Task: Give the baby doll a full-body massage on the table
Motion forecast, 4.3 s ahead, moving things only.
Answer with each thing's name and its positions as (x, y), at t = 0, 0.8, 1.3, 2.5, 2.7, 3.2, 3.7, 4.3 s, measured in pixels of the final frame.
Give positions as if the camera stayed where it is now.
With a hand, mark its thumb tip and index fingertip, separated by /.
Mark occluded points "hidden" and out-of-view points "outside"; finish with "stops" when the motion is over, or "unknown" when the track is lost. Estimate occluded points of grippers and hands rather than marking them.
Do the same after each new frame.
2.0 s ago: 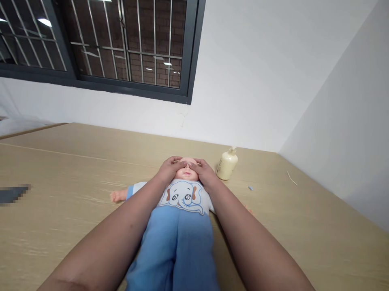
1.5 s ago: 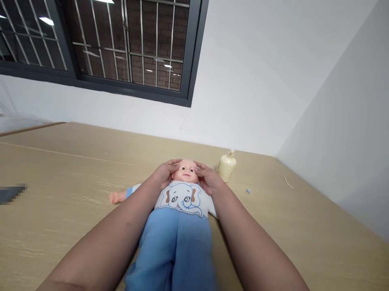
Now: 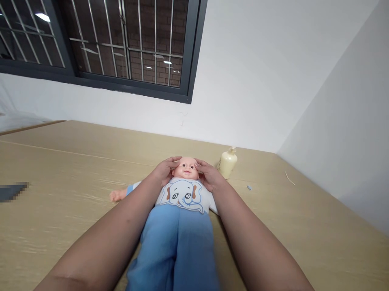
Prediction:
left hand: (183, 165)/(183, 159) (187, 164)/(183, 160) (186, 180)/(186, 157) (189, 174)/(184, 157) (188, 177)/(184, 158) (182, 172)/(184, 159) (186, 177)/(184, 158) (184, 176)/(184, 158)
right hand: (192, 166)/(192, 160) (190, 166)/(191, 161) (186, 180)/(194, 158) (188, 171)/(193, 156) (184, 177)/(193, 156) (191, 177)/(192, 157) (187, 175)/(194, 157) (187, 177)/(194, 156)

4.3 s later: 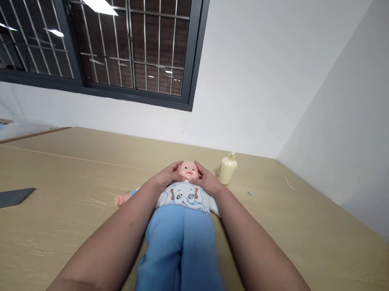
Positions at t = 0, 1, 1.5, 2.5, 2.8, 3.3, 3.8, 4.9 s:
right hand: (189, 182)/(196, 161) (186, 183)/(195, 160) (190, 182)/(195, 161) (193, 173)/(194, 162) (186, 182)/(194, 160) (194, 182)/(194, 162) (195, 172)/(194, 162) (195, 176)/(193, 162)

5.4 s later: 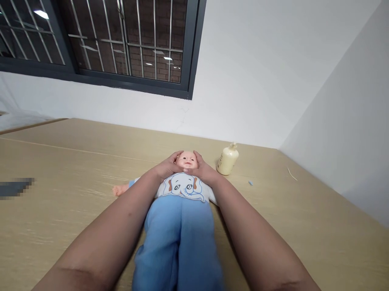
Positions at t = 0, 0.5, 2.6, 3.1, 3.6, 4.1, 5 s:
left hand: (188, 172)/(185, 153) (185, 173)/(185, 154) (231, 137)/(232, 145) (215, 136)/(222, 143) (164, 125)/(184, 130) (168, 125)/(189, 128) (170, 125)/(188, 127)
right hand: (185, 171)/(195, 151) (188, 173)/(194, 151) (230, 153)/(232, 142) (232, 149)/(234, 133) (169, 178)/(173, 150) (161, 188)/(169, 138) (158, 210)/(169, 139)

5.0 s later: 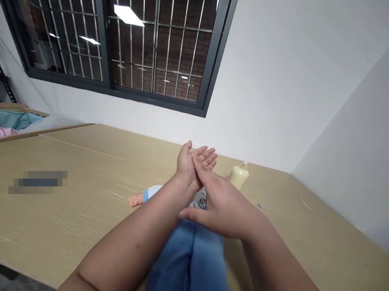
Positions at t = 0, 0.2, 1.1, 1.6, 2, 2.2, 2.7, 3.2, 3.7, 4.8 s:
left hand: (191, 142)/(205, 145) (193, 145)/(207, 149) (192, 143)/(208, 149) (183, 139)/(195, 144) (189, 143)/(201, 148) (188, 144)/(200, 149) (185, 143)/(198, 147) (183, 142)/(194, 146) (189, 142)/(203, 146) (197, 179)/(197, 177)
right hand: (180, 216)/(192, 155) (181, 210)/(194, 155) (182, 213)/(195, 157) (180, 227)/(185, 166) (179, 211)/(190, 156) (182, 204)/(189, 162) (179, 208)/(189, 157) (178, 197)/(184, 169) (177, 204)/(190, 154) (175, 249)/(178, 198)

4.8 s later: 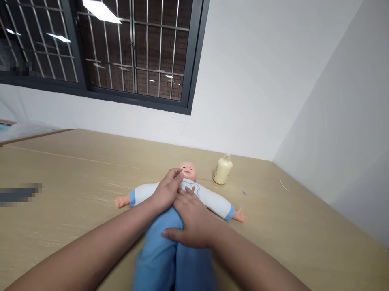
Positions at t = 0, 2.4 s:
left hand: (182, 173)/(183, 172) (186, 216)/(180, 179)
right hand: (162, 240)/(165, 193) (165, 228)/(175, 187)

